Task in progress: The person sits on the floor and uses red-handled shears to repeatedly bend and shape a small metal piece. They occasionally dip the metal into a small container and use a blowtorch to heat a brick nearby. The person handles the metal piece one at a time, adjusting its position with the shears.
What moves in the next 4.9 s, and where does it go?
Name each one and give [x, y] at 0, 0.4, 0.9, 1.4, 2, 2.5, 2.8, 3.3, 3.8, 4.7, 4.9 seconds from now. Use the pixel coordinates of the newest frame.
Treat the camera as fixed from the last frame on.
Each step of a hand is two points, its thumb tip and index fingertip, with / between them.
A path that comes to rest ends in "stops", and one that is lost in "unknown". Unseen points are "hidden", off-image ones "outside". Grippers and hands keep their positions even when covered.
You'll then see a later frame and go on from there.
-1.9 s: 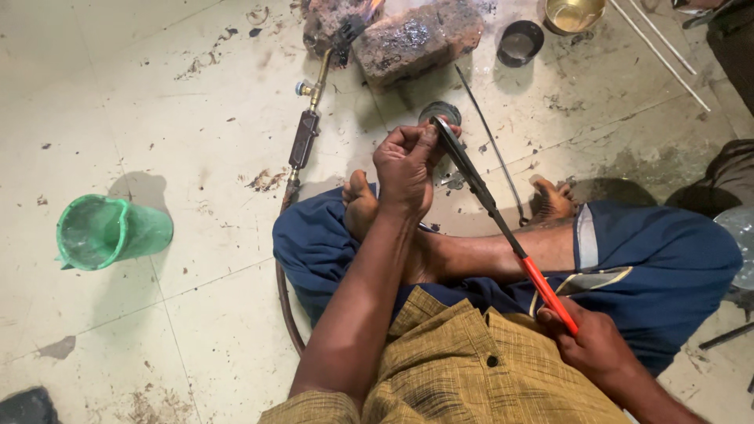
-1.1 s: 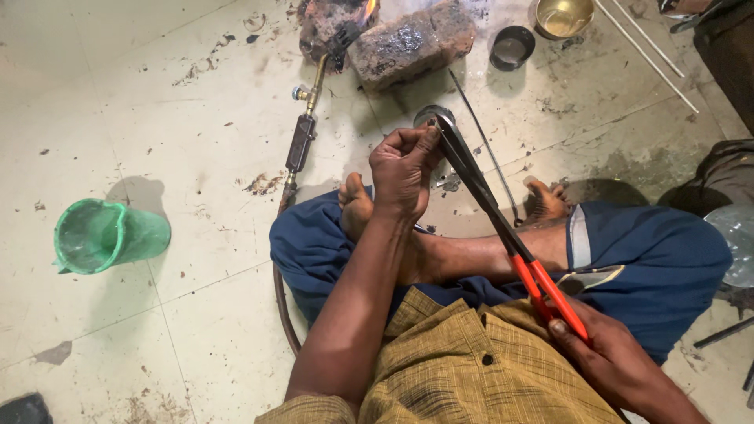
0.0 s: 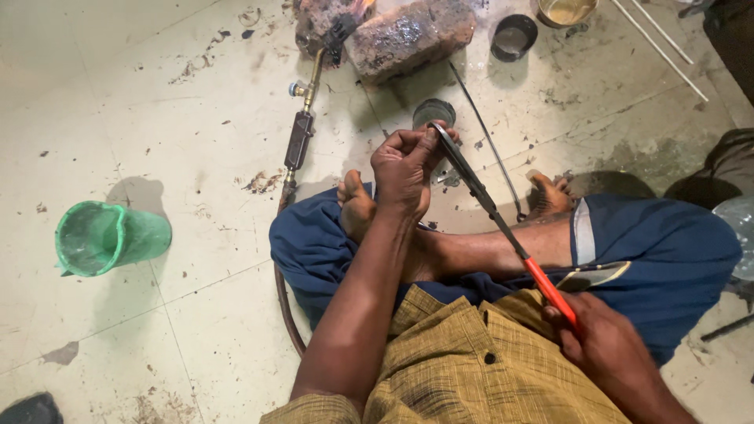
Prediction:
red-handled shears: [512, 240] [513, 242] [512, 244] [510, 242] [508, 244] [507, 245] [507, 246] [521, 255] [544, 258] stops
small silver metal piece: [430, 126] [432, 128] [430, 128] [429, 130] [423, 133] [424, 137] [422, 139] hidden hidden hidden hidden
left hand: [430, 132]/[427, 135] [435, 136]/[431, 141] [429, 135]/[428, 137] [430, 134]/[428, 134] [424, 135]/[422, 139] [425, 140]/[422, 143] [424, 142]/[422, 145] [441, 154]/[435, 157] [448, 167]/[457, 151] [437, 99]/[440, 104] [455, 119]/[452, 123]
right hand: [556, 325]/[552, 293] [554, 326]/[560, 310] [553, 326]/[542, 287] [540, 322]/[539, 288] [545, 323]/[535, 278] [555, 330]/[536, 282] [555, 327]/[533, 276] [563, 330]/[552, 318] [580, 322]/[568, 317] [584, 331]/[566, 321] [581, 330]/[568, 319]

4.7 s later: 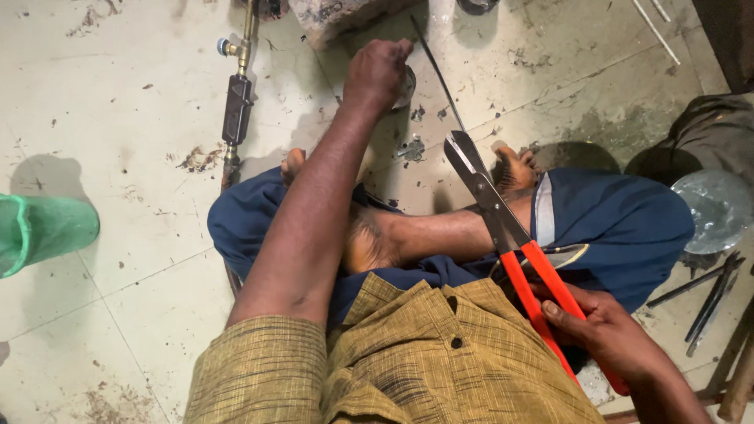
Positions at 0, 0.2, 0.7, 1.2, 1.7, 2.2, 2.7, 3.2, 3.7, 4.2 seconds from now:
red-handled shears: [510, 236] [511, 235] [514, 234] [505, 200] [491, 197] [518, 194] [478, 204] [480, 204] [476, 205] [483, 207]
left hand: [399, 56]/[403, 61] [419, 79]/[417, 84] [422, 136]/[427, 136] [414, 118]/[417, 102] [404, 92]/[400, 88] [393, 85]/[396, 82] [385, 85]/[380, 93] [380, 77]/[374, 88] [385, 75]/[380, 90] [391, 78]/[387, 91]
right hand: [545, 303]/[528, 292] [542, 303]/[530, 291] [543, 309]/[536, 299] [545, 256]/[531, 264] [537, 253]/[522, 255] [550, 286]/[536, 250] [510, 293]/[498, 271] [505, 287]/[496, 260] [483, 275]/[481, 266] [500, 286]/[501, 276]

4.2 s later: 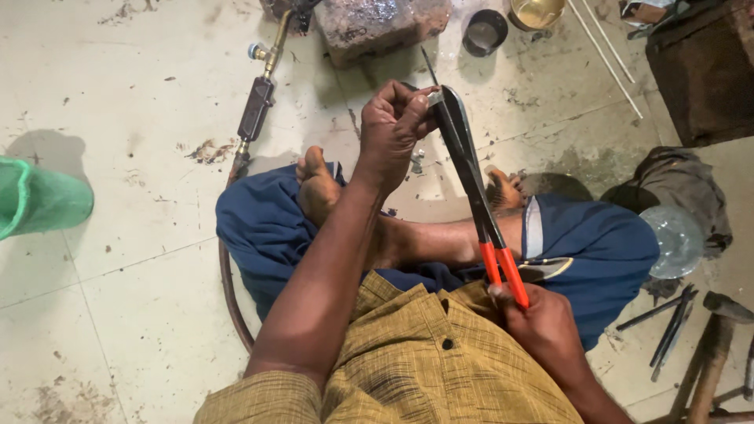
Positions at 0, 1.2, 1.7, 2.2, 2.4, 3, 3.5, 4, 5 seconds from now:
red-handled shears: [487, 225] [491, 235] [488, 236] [495, 239] [490, 240] [492, 240] [489, 240] [496, 244] [500, 246]
small silver metal piece: [435, 98] [447, 106] [446, 109] [452, 114] [451, 114] [444, 115] [446, 116] [450, 122] [455, 125]
left hand: [422, 95]/[417, 106] [435, 107]/[430, 116] [436, 109]/[429, 119] [442, 113]/[438, 121] [443, 114]/[437, 123] [438, 119]/[433, 127] [441, 120]/[436, 126] [442, 123]/[441, 130] [446, 125]/[446, 131]
right hand: [499, 300]/[500, 291] [497, 288]/[496, 276] [497, 294]/[490, 273] [508, 298]/[501, 275] [500, 295]/[491, 276] [513, 305]/[508, 286] [503, 297]/[491, 278] [512, 305]/[511, 287] [515, 307]/[520, 289]

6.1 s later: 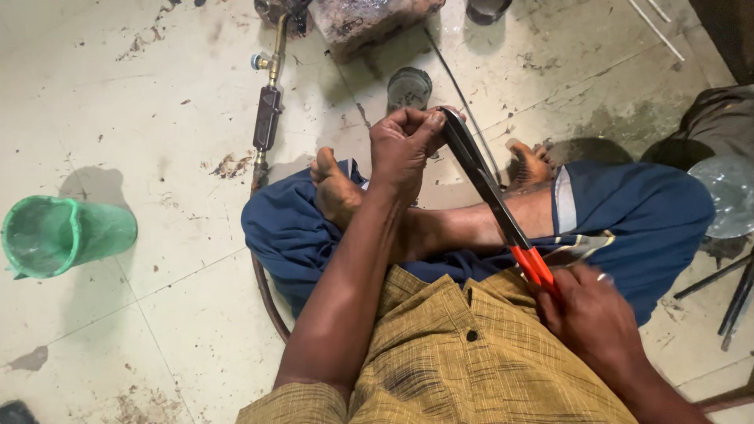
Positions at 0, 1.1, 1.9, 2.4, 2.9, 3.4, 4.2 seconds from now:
red-handled shears: [511, 231] [496, 214] [493, 218] [497, 219] [497, 219] [498, 221] [501, 227]
small silver metal piece: [441, 112] [418, 90] [426, 92] [426, 97] [426, 94] [427, 96] [431, 101]
left hand: [438, 115]/[436, 121] [415, 92]/[412, 97] [421, 94]/[419, 99] [418, 96]/[415, 103] [418, 92]/[418, 100] [422, 95]/[424, 101] [426, 103]/[426, 109]
right hand: [539, 296]/[545, 274] [515, 275]/[519, 255] [502, 272]/[505, 259] [514, 280]/[526, 282] [507, 275]/[502, 261] [501, 266]/[500, 259] [509, 277]/[507, 260]

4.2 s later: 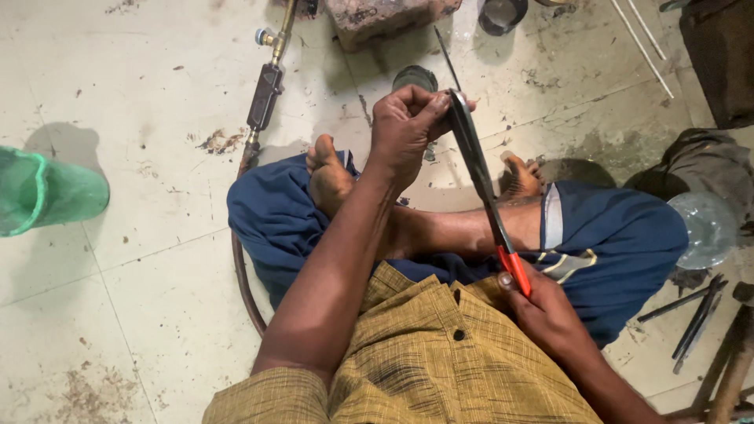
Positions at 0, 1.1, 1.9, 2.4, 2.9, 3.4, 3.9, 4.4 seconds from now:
red-handled shears: [498, 230] [504, 231] [498, 236] [496, 231] [500, 233] [515, 243] stops
small silver metal piece: [448, 94] [448, 95] [447, 104] [439, 108] hidden hidden hidden hidden
left hand: [443, 96]/[441, 103] [444, 100]/[441, 108] [445, 104]/[441, 111] [437, 107]/[433, 115] [436, 114]/[432, 122] [418, 110]/[414, 112] [431, 78]/[430, 72] [423, 80]/[427, 78]
right hand: [502, 279]/[501, 263] [522, 294]/[517, 265] [502, 276]/[503, 269] [504, 277]/[498, 272] [511, 285]/[519, 280] [520, 290]/[528, 307] [524, 288]/[524, 301] [526, 289]/[523, 294]

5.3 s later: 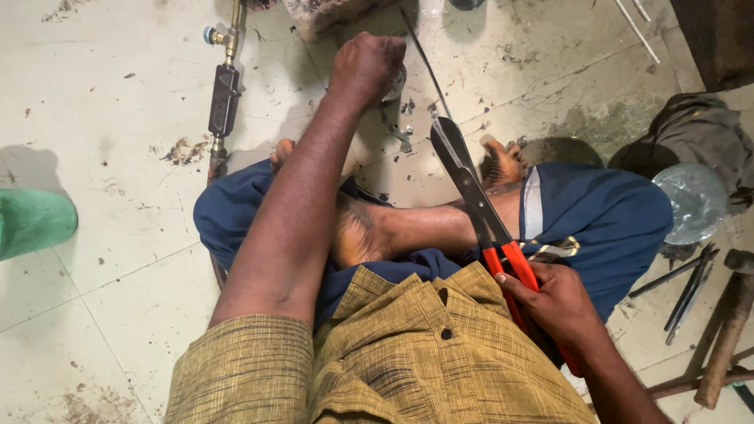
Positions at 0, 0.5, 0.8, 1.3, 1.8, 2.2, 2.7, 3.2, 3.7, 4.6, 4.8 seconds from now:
red-handled shears: [491, 232] [491, 232] [494, 232] [494, 234] [498, 238] [497, 234] [508, 218] [467, 200] [466, 207] [479, 214] [478, 211]
small silver metal piece: hidden hidden hidden hidden hidden hidden hidden [382, 68] [398, 72] [419, 78] [415, 75]
left hand: [390, 57]/[393, 66] [381, 68]/[391, 62] [409, 104]/[413, 112] [397, 102]/[403, 103] [406, 130]/[410, 130] [405, 124]/[410, 125] [399, 102]/[405, 87] [366, 75]/[367, 86] [383, 68]/[379, 84] [402, 69]/[398, 84] [399, 71]/[396, 85]
right hand: [501, 275]/[502, 282] [500, 276]/[502, 286] [499, 274]/[503, 282] [503, 278]/[505, 283] [512, 299]/[526, 301] [515, 291]/[532, 301] [514, 283]/[508, 264] [477, 266]/[470, 251] [475, 269]/[467, 251] [485, 279]/[490, 267] [484, 267]/[489, 263]

